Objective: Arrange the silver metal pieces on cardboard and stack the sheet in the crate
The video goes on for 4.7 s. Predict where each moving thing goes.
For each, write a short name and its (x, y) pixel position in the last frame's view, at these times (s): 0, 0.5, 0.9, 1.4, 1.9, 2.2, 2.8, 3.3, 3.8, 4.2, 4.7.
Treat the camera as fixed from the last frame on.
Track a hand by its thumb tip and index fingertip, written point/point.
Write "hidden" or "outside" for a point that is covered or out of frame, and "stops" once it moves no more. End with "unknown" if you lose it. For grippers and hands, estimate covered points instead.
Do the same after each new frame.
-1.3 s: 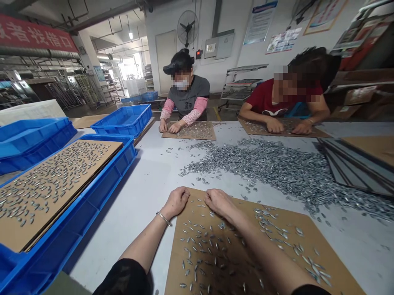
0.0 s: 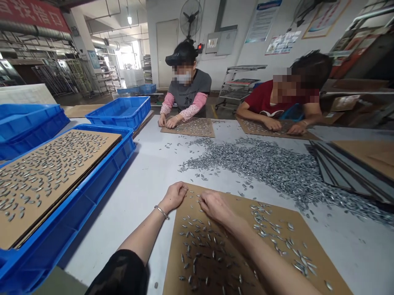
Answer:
small silver metal pieces: (199, 198) (217, 197) (219, 204) (214, 201) (209, 210) (200, 208) (224, 212) (224, 211) (211, 212) (208, 210) (227, 208)
left hand: (185, 189)/(186, 192) (184, 189)/(186, 192) (202, 200)/(203, 205) (211, 206)/(207, 202) (190, 191)/(190, 196) (184, 204)/(185, 210) (190, 207)/(190, 215) (214, 216)/(215, 220) (192, 196)/(193, 200) (182, 204)/(184, 207) (187, 196)/(191, 200)
right hand: (204, 199)/(204, 203) (219, 198)/(218, 203) (220, 205)/(222, 214) (219, 200)/(218, 205) (213, 213)/(212, 218) (204, 212)/(204, 217) (228, 212)/(226, 217) (226, 210)/(227, 217) (213, 211)/(216, 219) (210, 210)/(214, 219) (230, 207)/(230, 214)

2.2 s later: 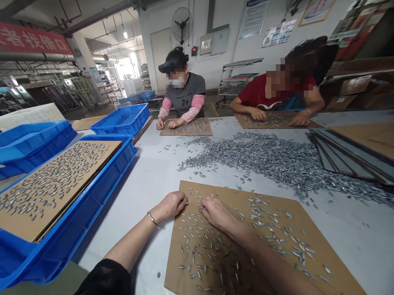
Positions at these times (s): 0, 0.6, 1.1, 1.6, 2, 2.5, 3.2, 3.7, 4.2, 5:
small silver metal pieces: (199, 205) (223, 207) (223, 206) (210, 207) (208, 205) (226, 203) (214, 202) (205, 197) (226, 195) (228, 200)
left hand: (183, 201)/(185, 206) (189, 204)/(189, 211) (213, 211)/(214, 215) (190, 193)/(191, 197) (182, 202)/(185, 204) (186, 193)/(190, 197) (203, 186)/(205, 189) (183, 196)/(184, 197) (185, 197)/(188, 200) (221, 195)/(218, 190)
right hand: (204, 208)/(204, 213) (227, 207)/(225, 212) (225, 205)/(227, 211) (212, 206)/(215, 214) (209, 206)/(213, 214) (229, 202)/(229, 208) (219, 203)/(219, 207) (209, 198)/(209, 202) (229, 195)/(230, 202) (230, 199)/(230, 203)

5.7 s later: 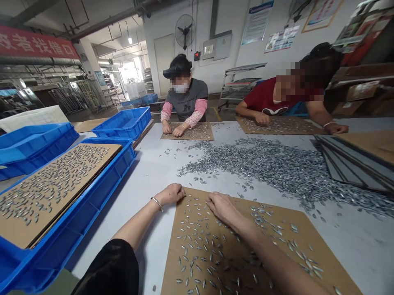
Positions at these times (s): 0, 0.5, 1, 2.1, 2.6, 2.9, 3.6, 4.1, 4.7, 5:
small silver metal pieces: (207, 201) (211, 201) (224, 207) (209, 210) (223, 210) (229, 222) (225, 210) (211, 198) (231, 218) (227, 214)
left hand: (188, 197)/(185, 195) (195, 195)/(193, 192) (201, 196)/(199, 192) (187, 192)/(188, 197) (190, 198)/(190, 203) (207, 214)/(207, 222) (190, 199)/(191, 205) (190, 201)/(192, 206) (217, 212)/(217, 217) (212, 205)/(211, 208)
right hand: (211, 203)/(210, 206) (214, 201)/(215, 207) (227, 207)/(227, 212) (212, 210)/(213, 215) (225, 211)/(225, 218) (233, 223)/(232, 230) (226, 212)/(225, 216) (216, 201)/(212, 202) (234, 218)/(234, 225) (229, 214)/(230, 220)

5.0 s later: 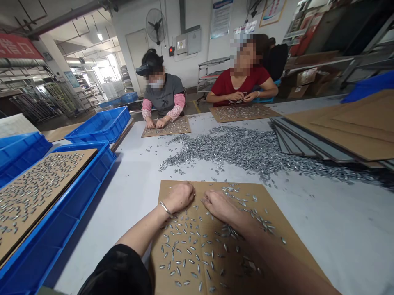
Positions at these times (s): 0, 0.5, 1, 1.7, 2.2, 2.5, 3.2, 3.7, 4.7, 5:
small silver metal pieces: (203, 199) (194, 202) (205, 200) (205, 207) (212, 198) (213, 185) (212, 190) (213, 190) (207, 212) (216, 198)
left hand: (190, 193)/(190, 197) (161, 193)/(163, 196) (171, 191)/(169, 187) (193, 205)/(193, 210) (187, 201)/(188, 206) (191, 194)/(192, 200) (197, 190)/(194, 186) (204, 193)/(201, 187) (203, 208)/(202, 213) (201, 193)/(199, 193)
right hand: (205, 199)/(206, 204) (199, 203)/(202, 202) (208, 197)/(212, 203) (208, 208)/(209, 214) (218, 202)/(215, 204) (224, 190)/(216, 185) (220, 194)/(213, 194) (217, 192)/(216, 195) (211, 217)/(212, 224) (219, 199)/(219, 204)

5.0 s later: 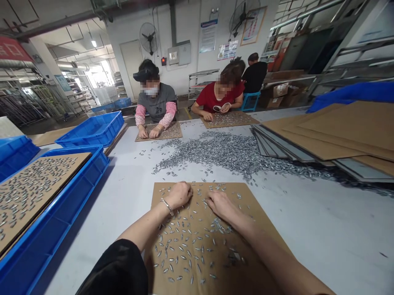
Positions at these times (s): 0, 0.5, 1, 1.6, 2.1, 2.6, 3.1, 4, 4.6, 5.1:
small silver metal pieces: (206, 199) (208, 196) (197, 185) (194, 188) (202, 182) (200, 194) (198, 196) (219, 212) (218, 244) (211, 224)
left hand: (193, 195)/(191, 194) (201, 195)/(197, 191) (200, 197)/(197, 192) (178, 185)/(180, 189) (197, 186)/(195, 182) (183, 185)/(184, 189) (195, 202)/(193, 201) (209, 220)/(209, 224) (203, 217)/(206, 220) (185, 204)/(186, 210)
right hand: (210, 200)/(209, 205) (210, 198)/(210, 201) (201, 188)/(197, 190) (195, 189)/(195, 192) (205, 182)/(203, 185) (203, 196)/(201, 198) (201, 197)/(200, 202) (223, 213)/(223, 219) (223, 247)/(223, 255) (217, 226)/(218, 235)

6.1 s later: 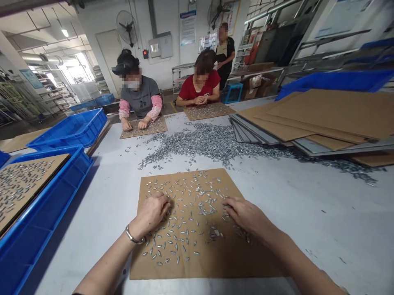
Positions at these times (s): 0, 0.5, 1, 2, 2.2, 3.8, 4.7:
small silver metal pieces: (223, 204) (214, 207) (213, 207) (210, 207) (225, 219) (215, 249) (207, 247)
left hand: (167, 202)/(168, 210) (194, 206)/(196, 211) (197, 206)/(196, 207) (192, 201)/(193, 206) (199, 201)/(197, 203) unknown

